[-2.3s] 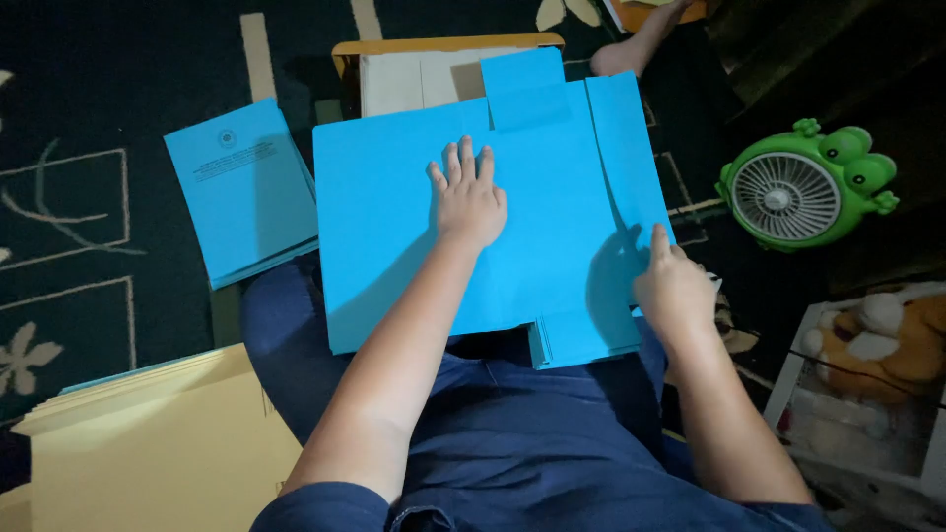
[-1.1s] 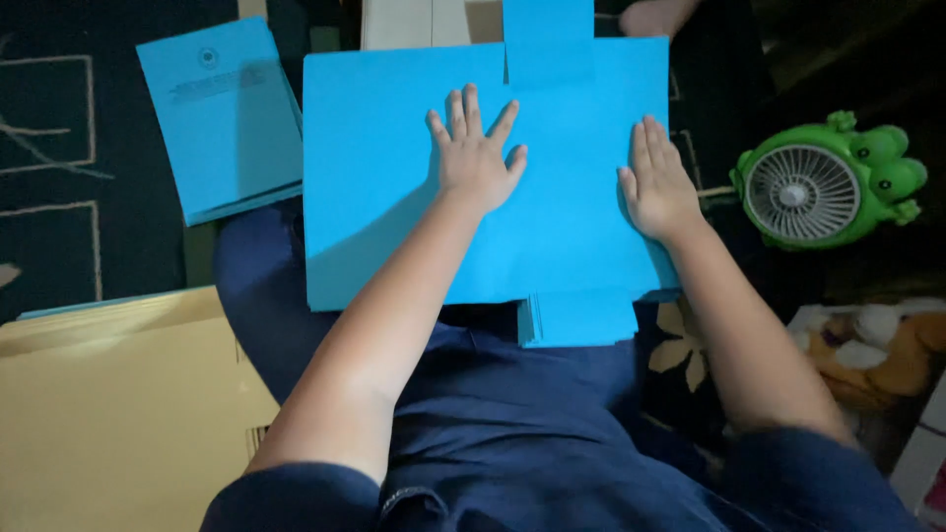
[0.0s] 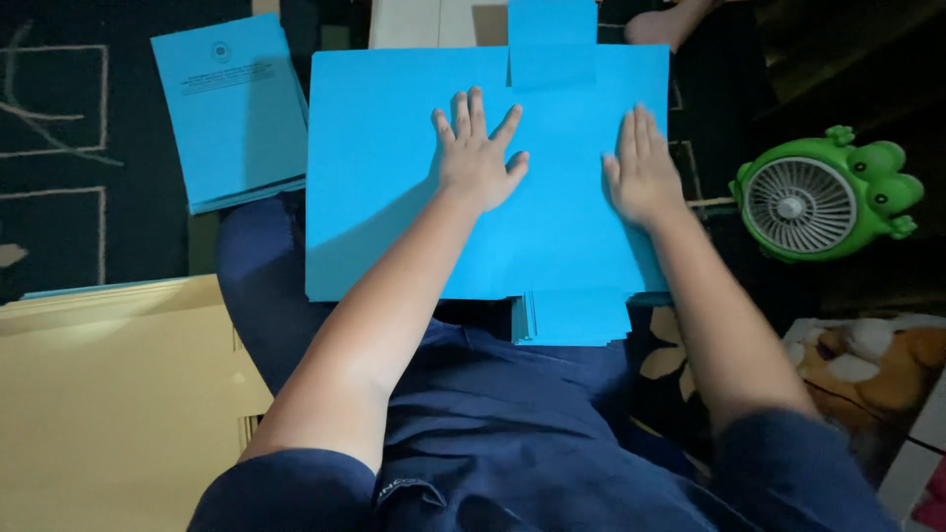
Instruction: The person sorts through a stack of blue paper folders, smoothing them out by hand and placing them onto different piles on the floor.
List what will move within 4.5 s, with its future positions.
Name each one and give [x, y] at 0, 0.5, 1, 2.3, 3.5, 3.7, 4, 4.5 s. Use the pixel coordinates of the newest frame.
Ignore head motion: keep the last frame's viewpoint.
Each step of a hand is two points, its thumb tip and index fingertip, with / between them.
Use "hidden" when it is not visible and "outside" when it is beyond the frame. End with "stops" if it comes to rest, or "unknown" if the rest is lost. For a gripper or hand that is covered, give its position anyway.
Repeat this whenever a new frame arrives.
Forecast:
stack of unfolded blue folders: [488, 177] [488, 177] [488, 177] [503, 178] [474, 58] stops
left hand: [528, 153]/[516, 106] [543, 123]/[546, 80] [534, 93]/[537, 49] [318, 144]/[325, 149] [319, 40]/[310, 35] [320, 54]/[305, 50] [453, 201]/[459, 116] [442, 201]/[458, 110]
right hand: [607, 153]/[632, 114] [596, 92]/[627, 54] [557, 76]/[555, 30] [683, 179]/[670, 184] [626, 70]/[629, 64] [620, 68]/[633, 60] [611, 179]/[578, 123] [543, 266]/[552, 263]

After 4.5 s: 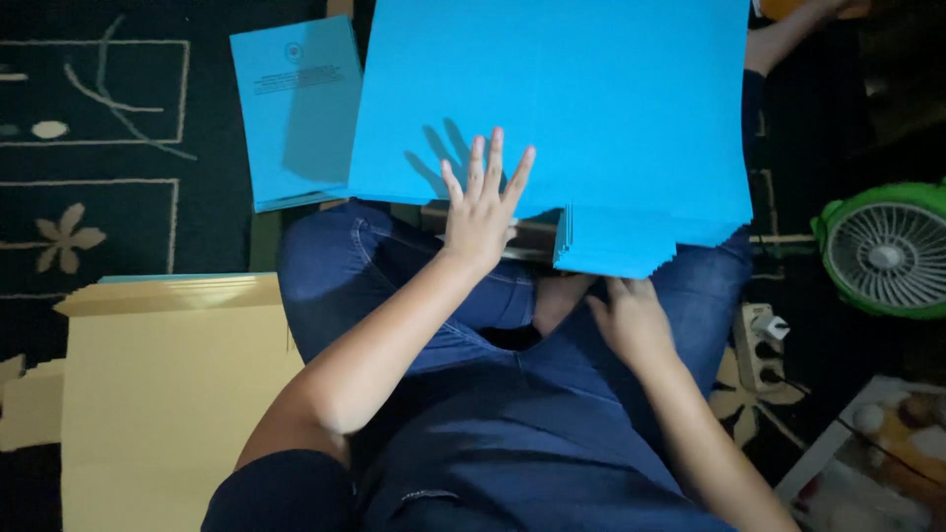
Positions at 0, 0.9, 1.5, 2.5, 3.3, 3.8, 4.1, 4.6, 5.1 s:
stack of unfolded blue folders: [553, 92] outside outside outside [568, 37] [555, 51] [554, 47] [547, 47] [559, 68]
white cardboard box: [525, 236] [510, 122] [530, 134] [528, 122] [491, 197] stops
left hand: [502, 234]/[533, 150] [464, 138]/[457, 88] [440, 75]/[435, 79] [437, 75]/[424, 93] [379, 104]/[359, 69] [390, 45]/[388, 62] [404, 62]/[398, 68] [409, 67]/[397, 78] [400, 78]/[394, 92]
right hand: [598, 306]/[607, 303] [662, 216]/[655, 186] [820, 91]/[800, 96] [716, 101]/[673, 116] [823, 166]/[815, 161] [719, 112]/[713, 127] [721, 96]/[734, 107] [521, 135]/[526, 88] [516, 127]/[539, 80]

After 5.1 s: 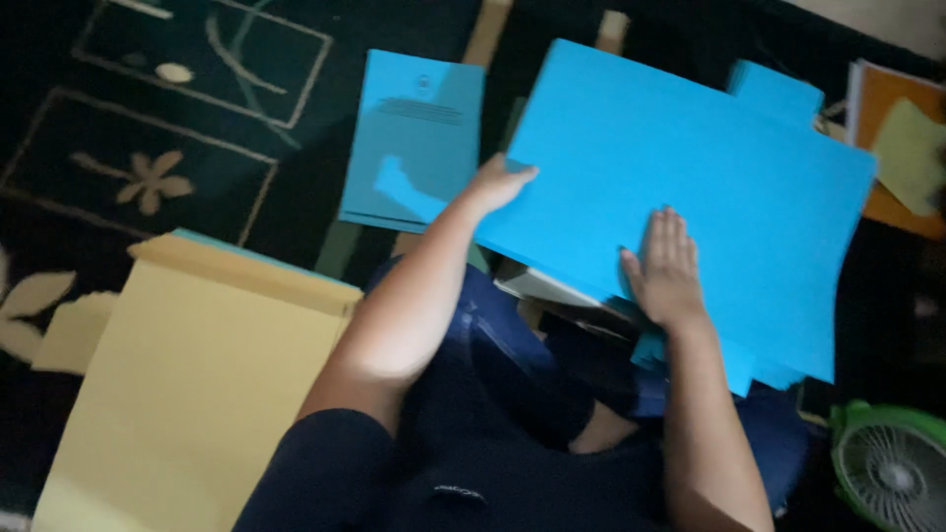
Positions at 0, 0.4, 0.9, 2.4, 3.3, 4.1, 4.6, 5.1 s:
stack of unfolded blue folders: [677, 210] [644, 191] stops
blue folder with printed cover: [414, 139] [414, 139] [413, 136] [415, 138] [337, 86] [740, 205] [748, 224] [753, 221]
left hand: [532, 166]/[516, 168] [373, 175]/[355, 165] [366, 206]/[342, 196] [350, 196]/[341, 187] [314, 189]/[309, 186] [653, 208]/[652, 182] [652, 269]/[666, 223] [641, 269]/[660, 218]
right hand: [622, 251]/[656, 215] [444, 244]/[459, 206] [401, 249]/[427, 242] [382, 264]/[403, 255] [396, 227]/[398, 208] [781, 317]/[811, 296] [783, 327]/[806, 315] [781, 320]/[808, 318]

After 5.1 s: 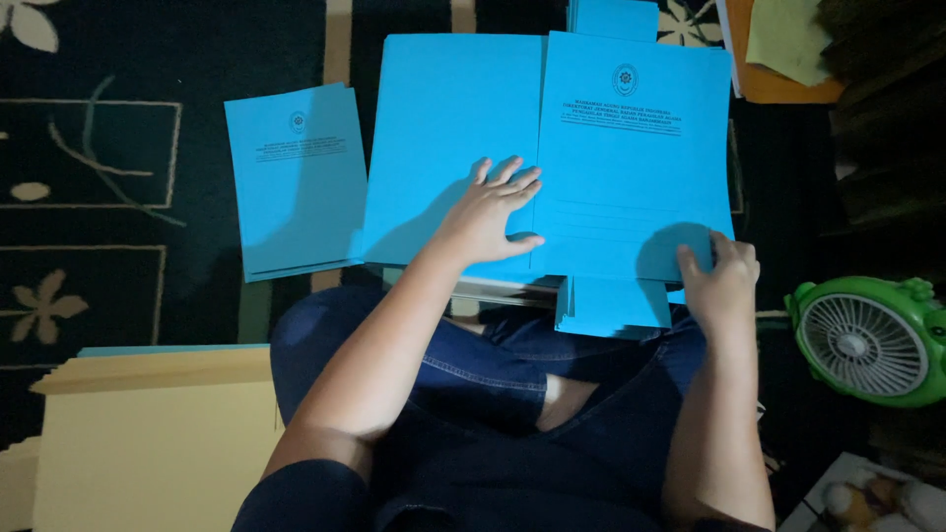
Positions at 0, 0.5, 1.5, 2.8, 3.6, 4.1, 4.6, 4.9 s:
blue folder with printed cover: [636, 158] [622, 134] [523, 161] [535, 153] [557, 174] [550, 184] [553, 169] [549, 162]
left hand: [539, 244]/[541, 186] [517, 228]/[537, 186] [505, 192]/[508, 156] [504, 189]/[497, 142] [536, 216]/[523, 164] stops
right hand: [688, 249]/[716, 237] [666, 169]/[630, 159] [525, 247]/[524, 194] [516, 82]/[532, 41] [590, 234]/[607, 226] [615, 263]/[623, 276] [578, 230]/[603, 198] [582, 222]/[607, 187]

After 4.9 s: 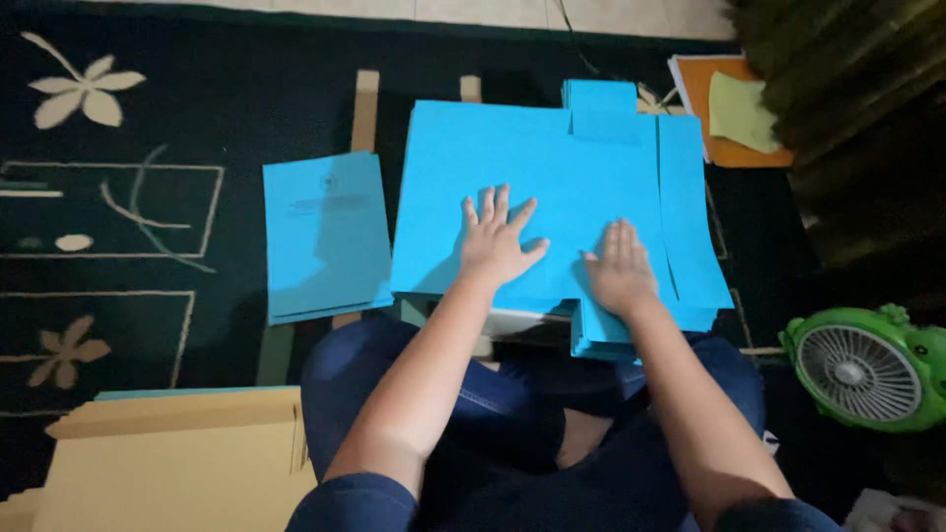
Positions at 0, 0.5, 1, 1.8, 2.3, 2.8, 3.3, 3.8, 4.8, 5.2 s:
blue folder with printed cover: [553, 204] [552, 204] [547, 207] [536, 204] [537, 209] [532, 200] [543, 204] [545, 202] [558, 204] [558, 204]
left hand: [545, 243]/[532, 202] [546, 246]/[534, 203] [546, 245]/[532, 203] [582, 261]/[571, 216] [583, 258]/[569, 214] [581, 256]/[568, 212] [581, 261]/[568, 216] [581, 259]/[568, 214] [587, 226]/[586, 196] [628, 144]/[635, 113]
right hand: [584, 256]/[603, 227] [567, 256]/[581, 228] [626, 251]/[660, 229] [640, 195]/[669, 170] [647, 228]/[672, 201] [645, 146]/[664, 120] [589, 158]/[610, 135] [567, 128]/[576, 101] [602, 272]/[640, 248] [604, 270]/[644, 239]

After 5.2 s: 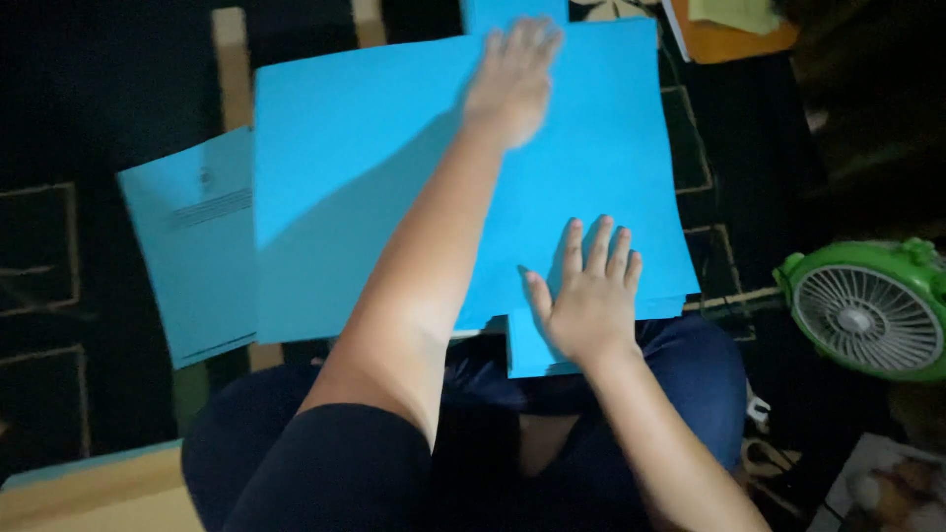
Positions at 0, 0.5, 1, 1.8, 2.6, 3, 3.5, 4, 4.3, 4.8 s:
left hand: [552, 77]/[555, 28] [464, 136]/[443, 94] [444, 286]/[430, 235] [451, 280]/[422, 224] [473, 127]/[454, 82] [472, 121]/[445, 76] [464, 291]/[449, 247] [458, 301]/[449, 253] [470, 298]/[455, 250] [472, 295]/[454, 243]
right hand: [528, 274]/[579, 219] [527, 274]/[577, 223] [516, 268]/[539, 220] [543, 78]/[590, 35] [565, 255]/[620, 183] [564, 249]/[618, 179] [485, 274]/[513, 209] [464, 186]/[461, 128] [464, 72]/[480, 11] [502, 168]/[526, 103]

